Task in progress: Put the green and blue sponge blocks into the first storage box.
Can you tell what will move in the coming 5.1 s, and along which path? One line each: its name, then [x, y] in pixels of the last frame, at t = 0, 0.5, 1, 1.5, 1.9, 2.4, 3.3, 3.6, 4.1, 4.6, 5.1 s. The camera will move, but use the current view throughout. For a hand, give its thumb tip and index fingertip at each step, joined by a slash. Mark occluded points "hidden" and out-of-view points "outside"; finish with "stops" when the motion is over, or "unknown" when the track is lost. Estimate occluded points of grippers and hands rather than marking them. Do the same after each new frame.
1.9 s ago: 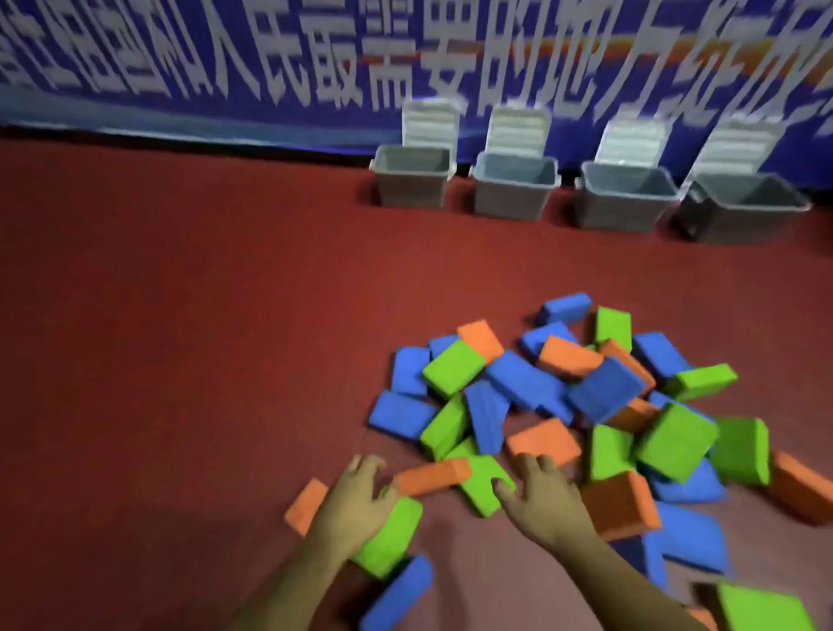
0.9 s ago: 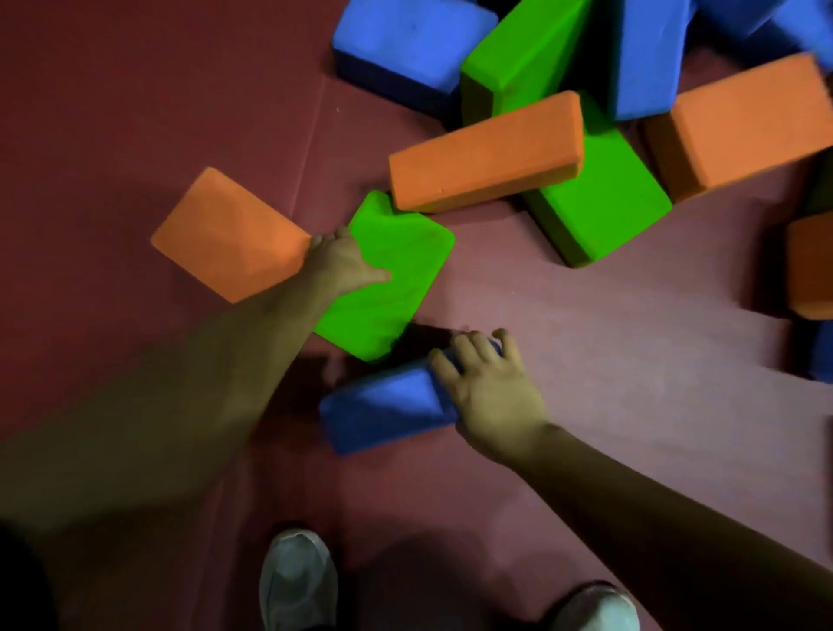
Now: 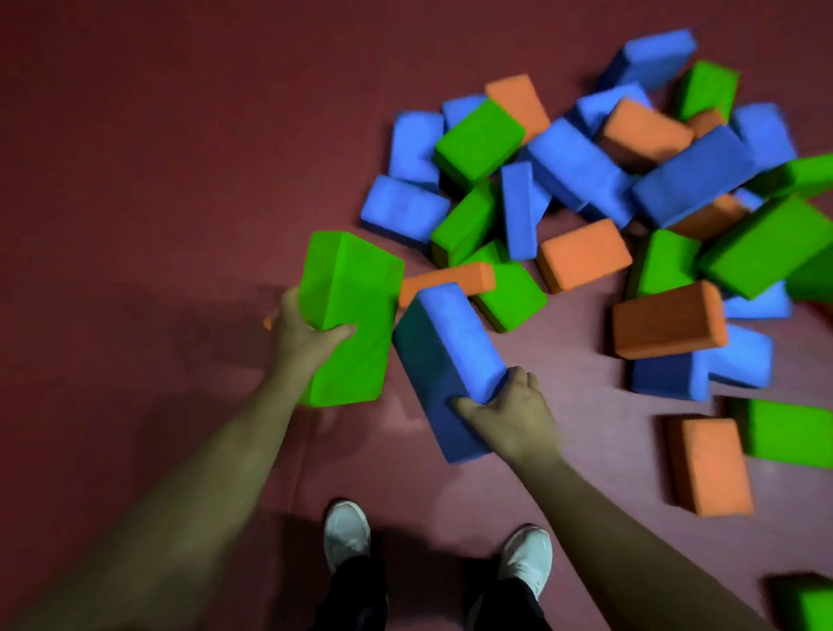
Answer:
green sponge block: [349, 316] hidden hidden hidden hidden outside outside outside outside outside outside
blue sponge block: [450, 371] hidden hidden hidden hidden outside outside outside outside outside outside

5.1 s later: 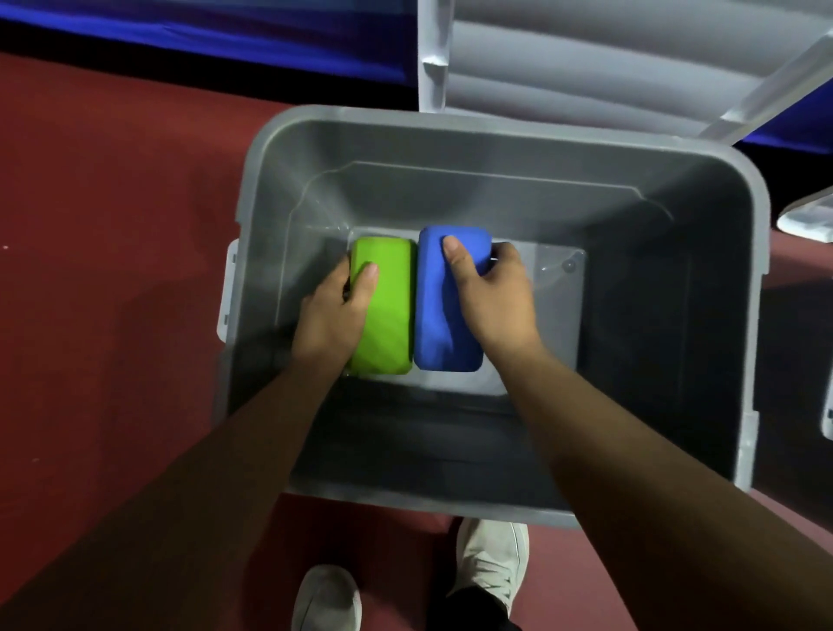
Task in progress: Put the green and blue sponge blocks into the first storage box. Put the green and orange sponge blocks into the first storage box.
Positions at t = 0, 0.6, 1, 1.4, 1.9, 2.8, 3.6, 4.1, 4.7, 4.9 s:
blue sponge block: [450, 299] [448, 282] stops

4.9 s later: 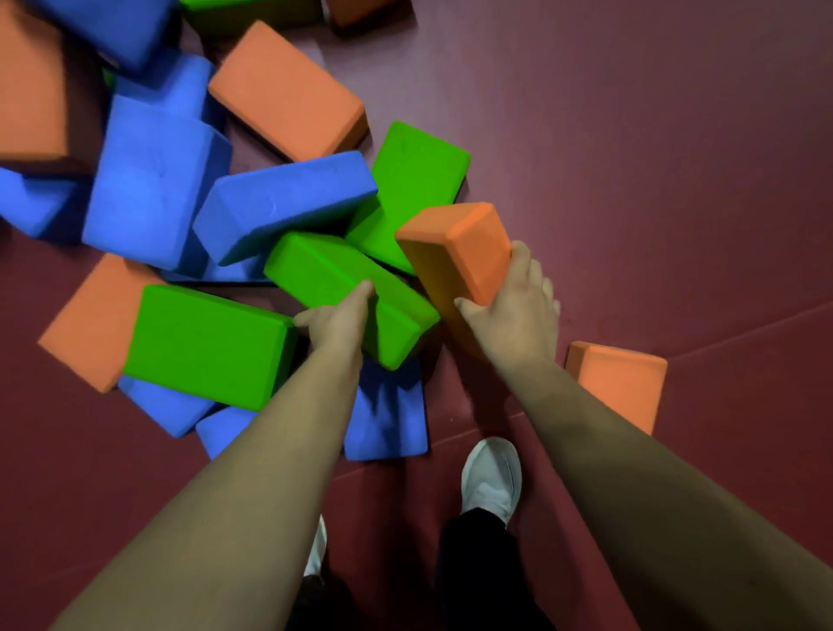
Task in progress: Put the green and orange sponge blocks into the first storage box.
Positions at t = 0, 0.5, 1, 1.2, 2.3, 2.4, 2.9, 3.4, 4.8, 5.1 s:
green sponge block: [351, 297] hidden hidden hidden hidden hidden hidden hidden outside outside
orange sponge block: [459, 267] hidden hidden hidden hidden hidden hidden hidden outside outside

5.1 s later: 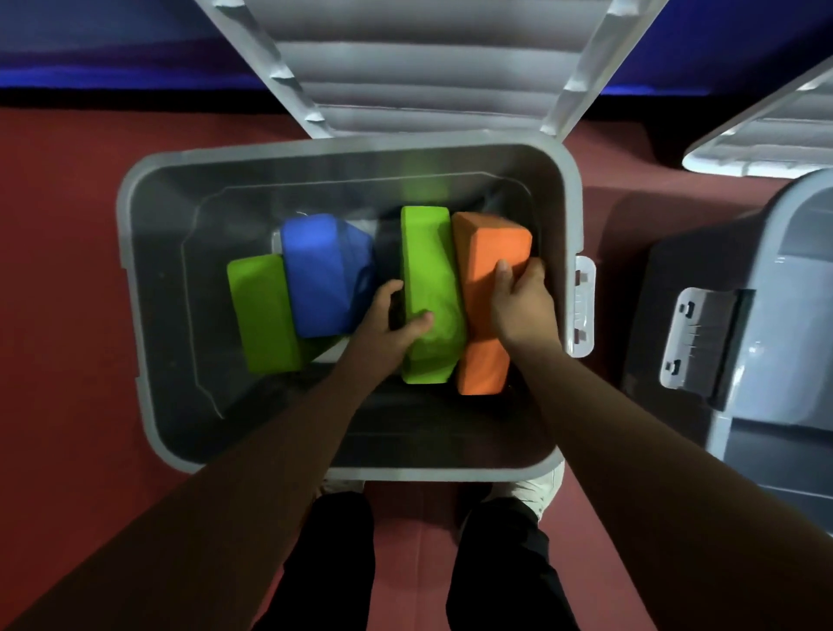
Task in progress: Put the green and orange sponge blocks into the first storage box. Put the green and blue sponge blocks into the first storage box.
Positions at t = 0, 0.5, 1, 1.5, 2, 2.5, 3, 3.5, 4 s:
green sponge block: [431, 294] [426, 326] [426, 326] [426, 326] hidden hidden hidden hidden hidden
left hand: [435, 319]/[409, 289] [382, 234]/[365, 217] unknown
right hand: [504, 264]/[517, 271] [502, 232]/[537, 230] unknown

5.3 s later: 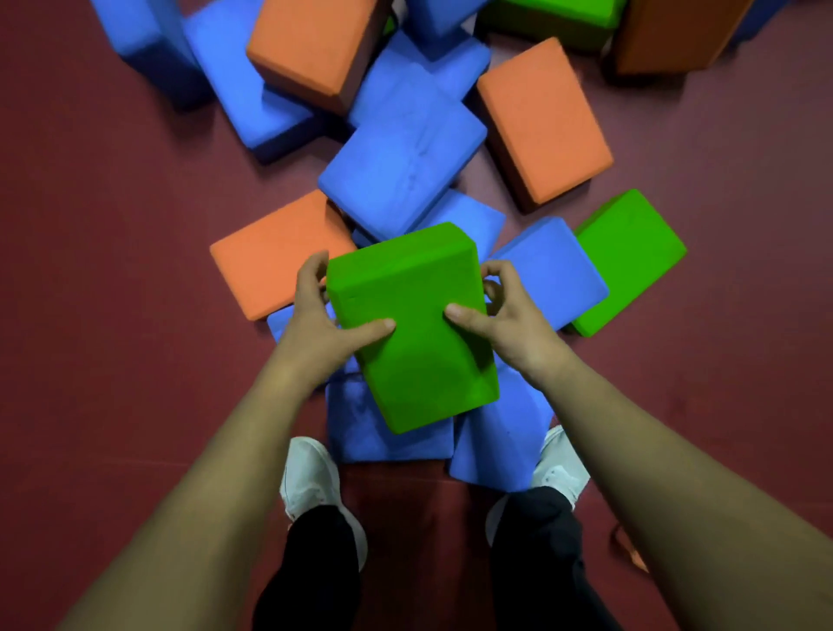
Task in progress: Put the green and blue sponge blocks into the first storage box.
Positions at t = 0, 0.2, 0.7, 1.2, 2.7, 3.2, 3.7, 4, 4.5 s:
green sponge block: [414, 325] [446, 322] [448, 287] [412, 278] hidden hidden hidden hidden hidden
blue sponge block: [549, 275] [549, 275] [528, 297] [558, 308] hidden hidden hidden hidden hidden
left hand: [398, 326]/[343, 262] [421, 316]/[393, 247] [447, 289]/[374, 253] [410, 286]/[317, 212] unknown
right hand: [443, 310]/[469, 283] [478, 297]/[498, 280] [528, 294]/[596, 264] [550, 320]/[653, 271] unknown

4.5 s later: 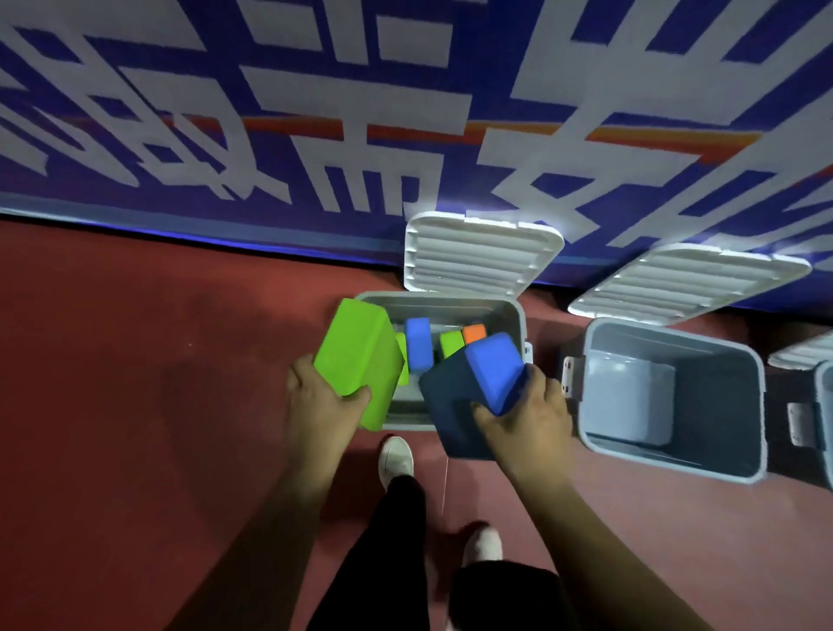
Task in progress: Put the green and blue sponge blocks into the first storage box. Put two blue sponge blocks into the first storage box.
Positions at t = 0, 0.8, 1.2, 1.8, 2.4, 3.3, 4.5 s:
green sponge block: [359, 360] [459, 320] [474, 347] [459, 353] [477, 364] [477, 364] hidden
blue sponge block: [471, 394] [492, 336] [500, 349] [485, 334] [505, 341] [505, 341] hidden
left hand: [366, 388]/[315, 363] [479, 341]/[439, 323] [483, 358]/[460, 324] [478, 386]/[445, 353] [496, 273]/[483, 269] unknown
right hand: [474, 404]/[525, 370] [484, 362]/[502, 341] [497, 352]/[507, 348] [487, 351]/[500, 339] [560, 293]/[579, 285] unknown

